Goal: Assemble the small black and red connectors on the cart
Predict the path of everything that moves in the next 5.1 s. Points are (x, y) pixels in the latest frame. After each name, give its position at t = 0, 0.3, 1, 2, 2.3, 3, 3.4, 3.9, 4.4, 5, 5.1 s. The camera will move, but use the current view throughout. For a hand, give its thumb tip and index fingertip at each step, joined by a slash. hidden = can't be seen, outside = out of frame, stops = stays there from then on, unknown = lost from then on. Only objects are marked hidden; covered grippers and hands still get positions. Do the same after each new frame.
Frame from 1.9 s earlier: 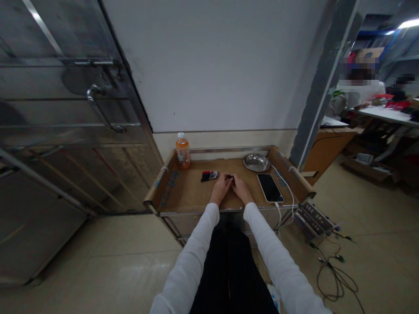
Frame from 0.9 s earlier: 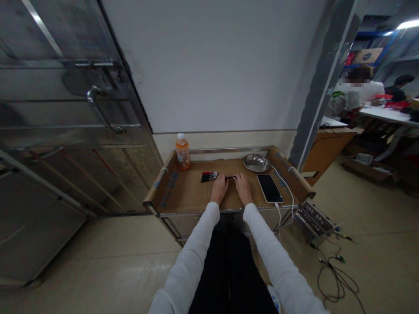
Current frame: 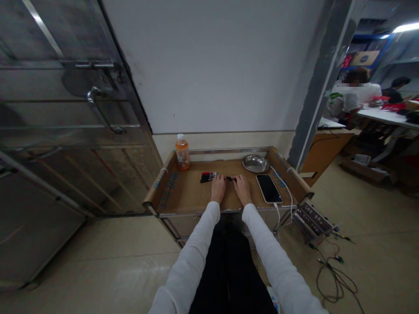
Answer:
black-capped pen: (207, 181) (207, 181) (207, 181) (211, 178) (226, 177) (228, 178) (225, 178) (229, 180) stops
left hand: (225, 180)/(225, 180) (227, 181)/(227, 182) (225, 182)/(226, 179) (216, 181)/(214, 177) (227, 181)/(227, 177) (226, 177)/(226, 172) (218, 175)/(218, 171) (226, 180)/(226, 180) (223, 179)/(227, 178) (225, 180)/(228, 178) (226, 181)/(229, 179)

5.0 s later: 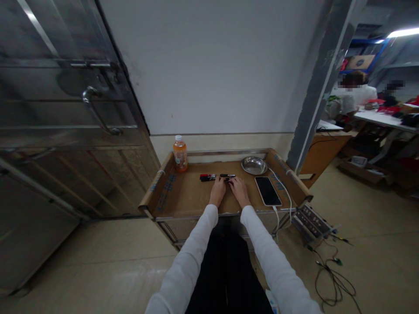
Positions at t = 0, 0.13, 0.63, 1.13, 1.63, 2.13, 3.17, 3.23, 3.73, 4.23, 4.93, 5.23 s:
black-capped pen: (208, 177) (208, 177) (208, 177) (208, 177) (208, 177) (210, 178) (225, 177) (226, 177) (225, 178) (228, 180) stops
left hand: (223, 182)/(227, 180) (225, 183)/(228, 181) (224, 182)/(225, 182) (223, 183)/(225, 181) (216, 182)/(213, 176) (213, 182)/(210, 177) (227, 180)/(226, 174) (225, 179)/(224, 174) (219, 177)/(219, 172) (224, 180)/(225, 177) (219, 183)/(223, 178) (222, 182)/(227, 179)

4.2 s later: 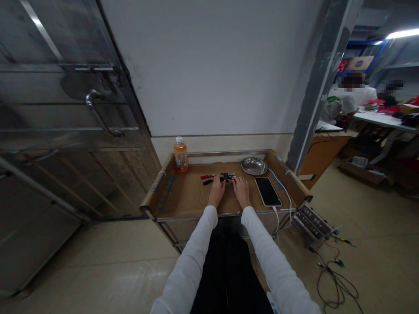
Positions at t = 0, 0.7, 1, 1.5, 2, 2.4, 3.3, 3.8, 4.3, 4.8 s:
black-capped pen: (209, 182) (209, 182) (209, 182) (209, 182) (209, 182) (209, 182) (209, 182) (210, 181) (216, 179) (227, 179)
left hand: (224, 181)/(225, 178) (219, 184)/(223, 179) (222, 183)/(227, 180) (227, 185)/(229, 184) (227, 185)/(226, 185) (225, 184)/(227, 184) (224, 185)/(227, 183) (216, 183)/(216, 178) (217, 181)/(218, 179) (230, 182)/(228, 176)

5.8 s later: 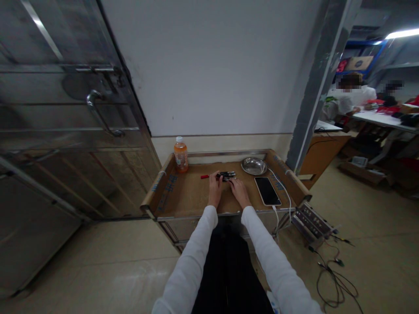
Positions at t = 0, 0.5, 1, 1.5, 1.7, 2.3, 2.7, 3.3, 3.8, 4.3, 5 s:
red-capped pen: (207, 176) (207, 176) (207, 176) (207, 176) (207, 176) (207, 176) (207, 176) (207, 176) (210, 176) (228, 180) (223, 178)
left hand: (221, 178)/(220, 172) (220, 177)/(218, 172) (229, 185)/(230, 184) (222, 186)/(226, 184) (222, 192)/(225, 190) (227, 183)/(228, 181) (224, 182)/(226, 181) (224, 183)/(226, 183) (212, 180)/(211, 174) (226, 182)/(229, 179) (218, 178)/(216, 173)

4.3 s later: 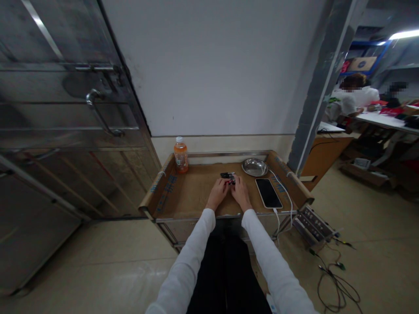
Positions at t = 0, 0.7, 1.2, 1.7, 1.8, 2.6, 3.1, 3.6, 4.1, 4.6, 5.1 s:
left hand: (226, 184)/(229, 181) (219, 179)/(216, 174) (221, 181)/(221, 178) (227, 189)/(229, 187) (226, 190)/(229, 186) (224, 189)/(227, 188) (227, 190)/(230, 188) (225, 188)/(227, 184) (225, 188)/(226, 186) (224, 185)/(226, 183) (220, 183)/(220, 180)
right hand: (234, 185)/(231, 177) (231, 184)/(228, 183) (233, 183)/(230, 182) (233, 183)/(231, 182) (232, 184)/(230, 184) (233, 184)/(231, 183) (232, 184)/(230, 182) (233, 187)/(229, 183) (235, 187)/(231, 187) (235, 187)/(231, 186) (238, 185)/(234, 181)

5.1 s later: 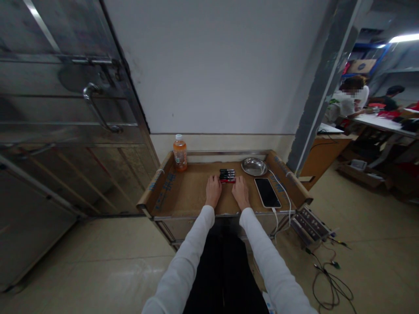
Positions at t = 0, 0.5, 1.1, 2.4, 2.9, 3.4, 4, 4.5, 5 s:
left hand: (218, 182)/(219, 178) (214, 180)/(215, 178) (214, 182)/(214, 180) (223, 185)/(226, 184) (222, 184)/(225, 183) (223, 184)/(224, 183) (226, 185)/(226, 185) (224, 183)/(226, 181) (224, 182)/(226, 181)

